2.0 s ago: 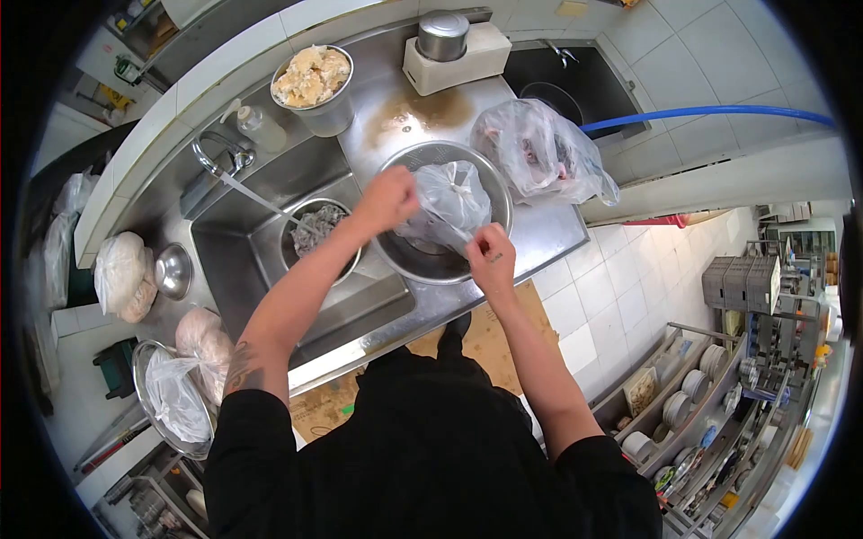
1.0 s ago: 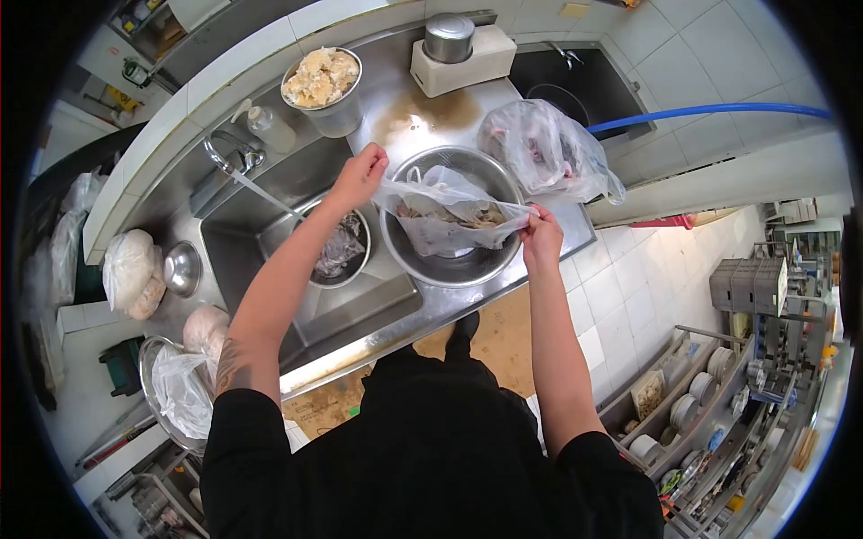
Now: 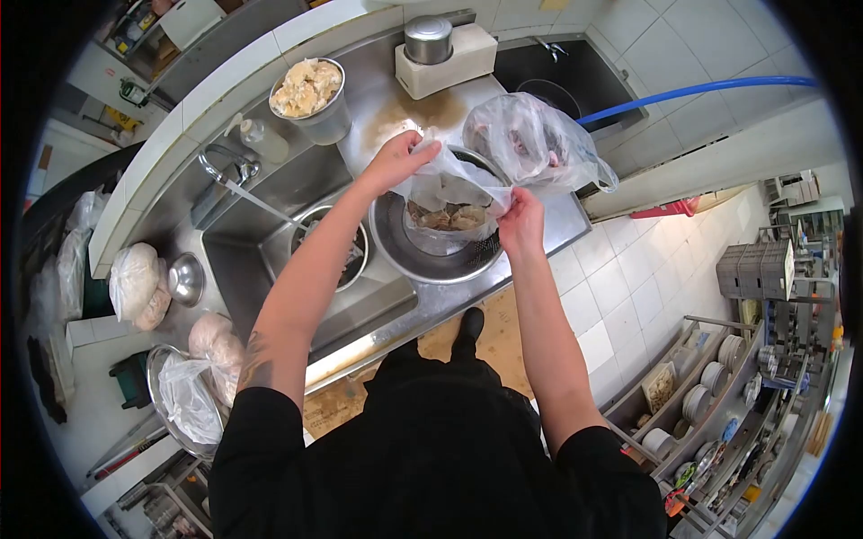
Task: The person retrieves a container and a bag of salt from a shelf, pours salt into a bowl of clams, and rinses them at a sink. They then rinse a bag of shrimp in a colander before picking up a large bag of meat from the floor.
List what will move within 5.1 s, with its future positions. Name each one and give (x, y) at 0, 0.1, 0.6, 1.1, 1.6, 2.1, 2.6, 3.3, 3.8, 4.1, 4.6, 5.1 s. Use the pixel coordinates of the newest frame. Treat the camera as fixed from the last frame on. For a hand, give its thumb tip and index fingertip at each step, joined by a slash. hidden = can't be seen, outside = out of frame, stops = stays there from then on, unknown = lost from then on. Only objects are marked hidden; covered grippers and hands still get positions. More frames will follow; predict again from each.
small translucent plastic bag: (449, 199) (452, 198) (443, 193) (454, 193) (438, 216) (431, 227) (435, 214) (431, 158) (415, 138) (403, 127) (409, 102) (417, 101)
batch of raw shrimp with ice: (448, 217) (450, 213) (447, 222) (450, 223) (441, 218) (438, 228) (443, 236) (437, 220) stops
left hand: (436, 153)/(431, 151) (441, 171)/(438, 149) (426, 163)/(430, 162) (438, 179)/(448, 171) (427, 245)/(431, 227) (429, 184)/(435, 179) (422, 167)/(422, 167) (436, 175)/(434, 133) (398, 129)/(417, 111) (378, 113)/(393, 95) (383, 93)/(390, 63) (423, 164)/(435, 151)
right hand: (516, 187)/(509, 185) (515, 177)/(510, 176) (481, 189)/(485, 182) (489, 200)/(493, 196) (488, 219)/(491, 214) (487, 220)/(488, 212) (480, 183)/(485, 182) (453, 140)/(454, 113) (418, 173)/(433, 137) (425, 153)/(429, 138) (413, 132)/(410, 118) (441, 103)/(428, 94)

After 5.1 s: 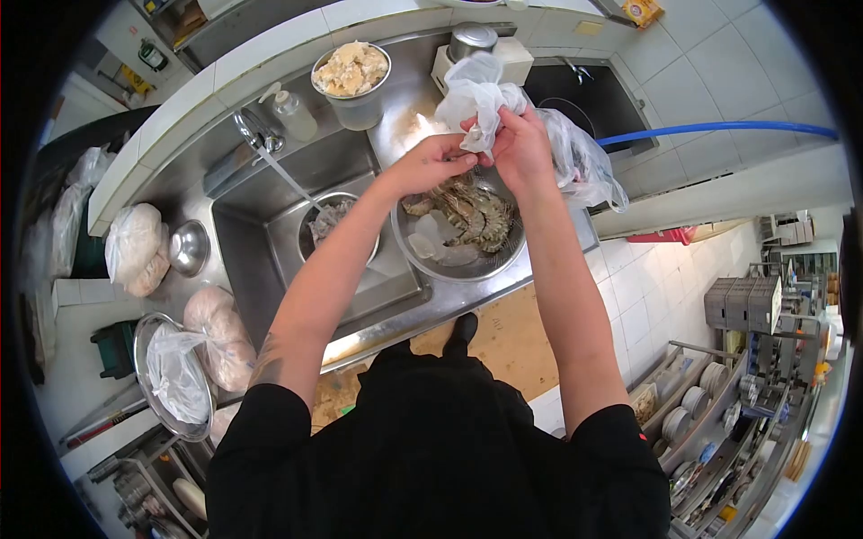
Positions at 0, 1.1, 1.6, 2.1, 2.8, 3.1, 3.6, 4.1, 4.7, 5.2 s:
small translucent plastic bag: (479, 101) (507, 146) (554, 234) (563, 486) outside hidden hidden hidden hidden hidden
left hand: (474, 160)/(485, 150) (475, 183)/(468, 146) (541, 233)/(552, 221) (556, 484)/(557, 478) (536, 435)/(539, 425) (556, 431)/(558, 423) (477, 380)/(478, 375) (556, 394)/(564, 389) (543, 492)/(551, 496) (524, 486)/(529, 493)
right hand: (503, 107)/(490, 97) (544, 141)/(541, 130) (559, 270)/(583, 248) (549, 490)/(566, 490) outside outside outside (398, 528)/(390, 530) (345, 525)/(334, 528) (305, 472)/(298, 470)

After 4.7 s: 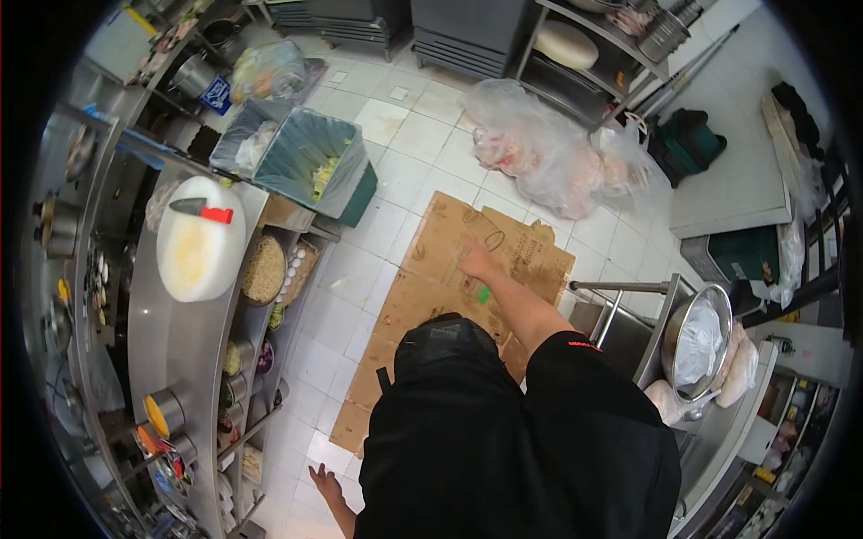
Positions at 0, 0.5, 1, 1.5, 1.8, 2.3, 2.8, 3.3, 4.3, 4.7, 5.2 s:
large clear plastic bag of meat: (556, 168) (556, 168) (556, 168) (556, 168) (556, 168) (566, 169) (584, 169) (582, 168) (575, 168) (575, 166) (567, 157)
left hand: (330, 476)/(309, 466) (350, 466)/(328, 453) (407, 476)/(389, 467) (433, 404)/(415, 392) (490, 280)/(477, 272) (505, 307)/(497, 312) (494, 277)/(489, 279) (489, 295)/(484, 296) (573, 179)/(575, 178) (590, 178)/(590, 178) (518, 177)/(514, 182)
right hand: (462, 262)/(466, 234) (544, 301)/(545, 285) (603, 290)/(602, 278) (579, 192)/(572, 188) (554, 174)/(548, 170) (555, 176)/(553, 173) (642, 141)/(644, 145) (637, 160)/(637, 159) (634, 172)/(634, 175) (563, 156)/(564, 154) (565, 153)/(558, 148)

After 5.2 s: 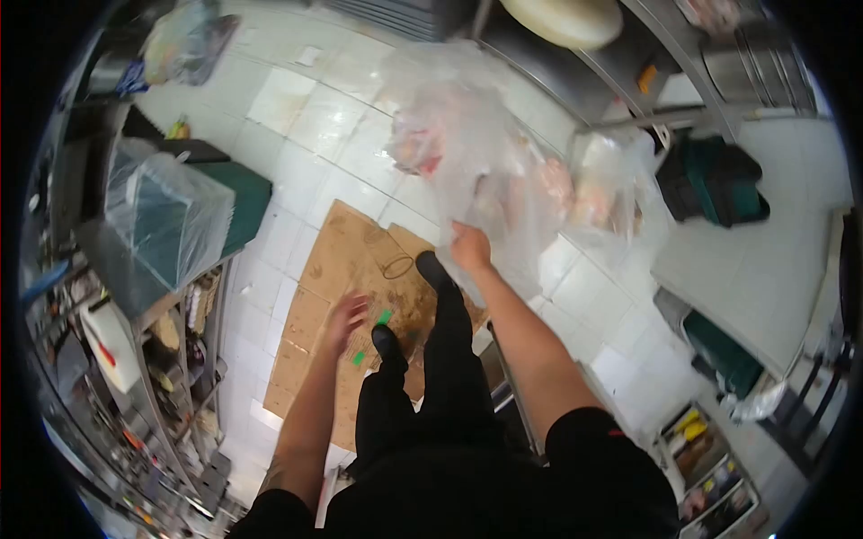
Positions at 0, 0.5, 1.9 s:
large clear plastic bag of meat: (502, 199) (550, 209) hidden
left hand: (354, 302)/(359, 294) (265, 413)/(266, 405) (374, 480)/(379, 476)
right hand: (463, 241)/(460, 222) (637, 232)/(637, 232) (214, 385)/(214, 379)

